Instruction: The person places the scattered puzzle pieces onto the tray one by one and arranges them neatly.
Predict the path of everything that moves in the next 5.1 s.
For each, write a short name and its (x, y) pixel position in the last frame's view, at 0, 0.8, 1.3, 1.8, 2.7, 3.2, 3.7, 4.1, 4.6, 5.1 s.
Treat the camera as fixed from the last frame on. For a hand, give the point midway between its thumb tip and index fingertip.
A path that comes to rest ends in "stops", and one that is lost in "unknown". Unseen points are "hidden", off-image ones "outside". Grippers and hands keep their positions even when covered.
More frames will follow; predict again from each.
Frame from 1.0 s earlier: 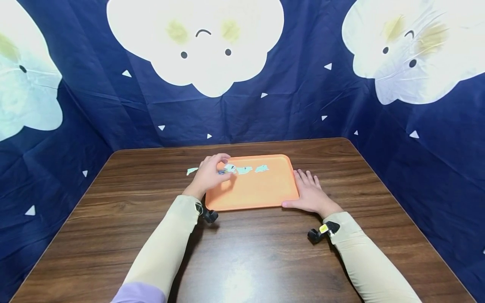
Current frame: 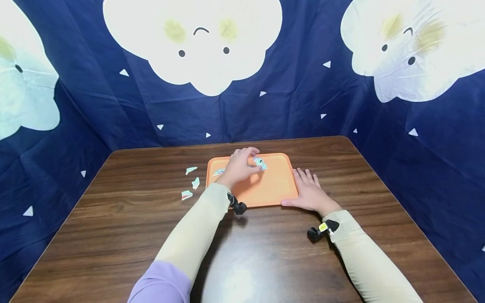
light blue puzzle piece with black dot: (259, 162) (271, 165) (273, 167) stops
left hand: (254, 160) (267, 162) (269, 165) (270, 166) (258, 160) (241, 162) (214, 166) (197, 172) (189, 180) (188, 181)

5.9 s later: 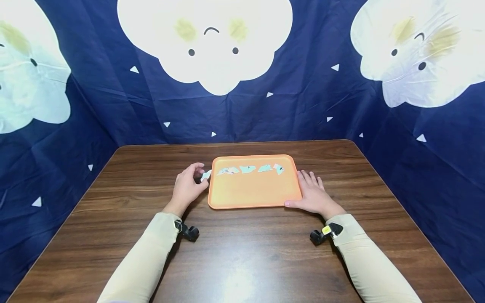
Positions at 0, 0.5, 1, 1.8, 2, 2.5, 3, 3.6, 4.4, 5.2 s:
small light blue puzzle piece: (206, 175) (225, 176) (234, 181) (231, 183) stops
light blue puzzle piece with red stripe: (190, 192) (190, 192) (190, 192) (190, 192) (190, 192) (190, 192) (190, 192) (190, 192) (194, 187) (215, 179)
left hand: (198, 173) (218, 174) (226, 177) (222, 177) (222, 178) (199, 179) (187, 186) (185, 188) (188, 183) (210, 176)

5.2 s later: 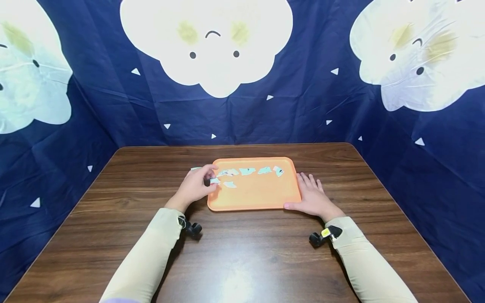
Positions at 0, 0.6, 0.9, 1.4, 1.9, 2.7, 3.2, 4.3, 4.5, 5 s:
light blue puzzle piece with red stripe: (215, 181) (231, 179) (237, 180) (244, 182) stops
left hand: (210, 177) (227, 175) (233, 176) (241, 179) (242, 179) (208, 167) (196, 170) (185, 170) stops

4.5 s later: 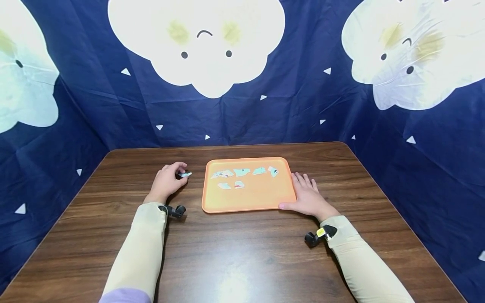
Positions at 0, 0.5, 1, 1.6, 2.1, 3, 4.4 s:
light blue triangular puzzle piece: (186, 175) (184, 176) (192, 174) (205, 173) (220, 170) (240, 172) (263, 178)
left hand: (178, 173) (178, 174) (187, 172) (203, 170) (216, 167) (237, 169) (260, 176)

